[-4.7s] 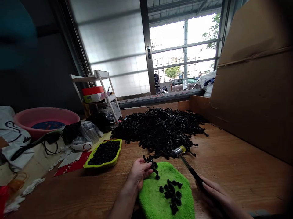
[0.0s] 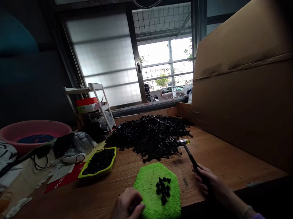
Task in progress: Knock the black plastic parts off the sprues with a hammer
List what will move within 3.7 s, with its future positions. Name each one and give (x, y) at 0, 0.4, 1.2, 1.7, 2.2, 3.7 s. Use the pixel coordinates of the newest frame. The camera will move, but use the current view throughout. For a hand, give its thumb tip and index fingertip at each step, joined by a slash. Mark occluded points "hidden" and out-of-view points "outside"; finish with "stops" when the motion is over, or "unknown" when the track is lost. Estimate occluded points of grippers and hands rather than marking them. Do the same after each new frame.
left hand: (146, 203)/(143, 206) (171, 187)/(174, 184) (146, 185)/(143, 173) (142, 188)/(147, 194) (147, 185)/(152, 189) (152, 153)/(154, 151)

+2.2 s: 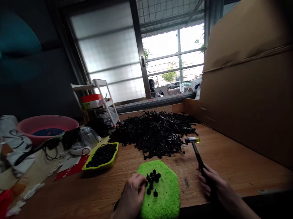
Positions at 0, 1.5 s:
left hand: (145, 182)/(149, 186) (152, 150)/(155, 148)

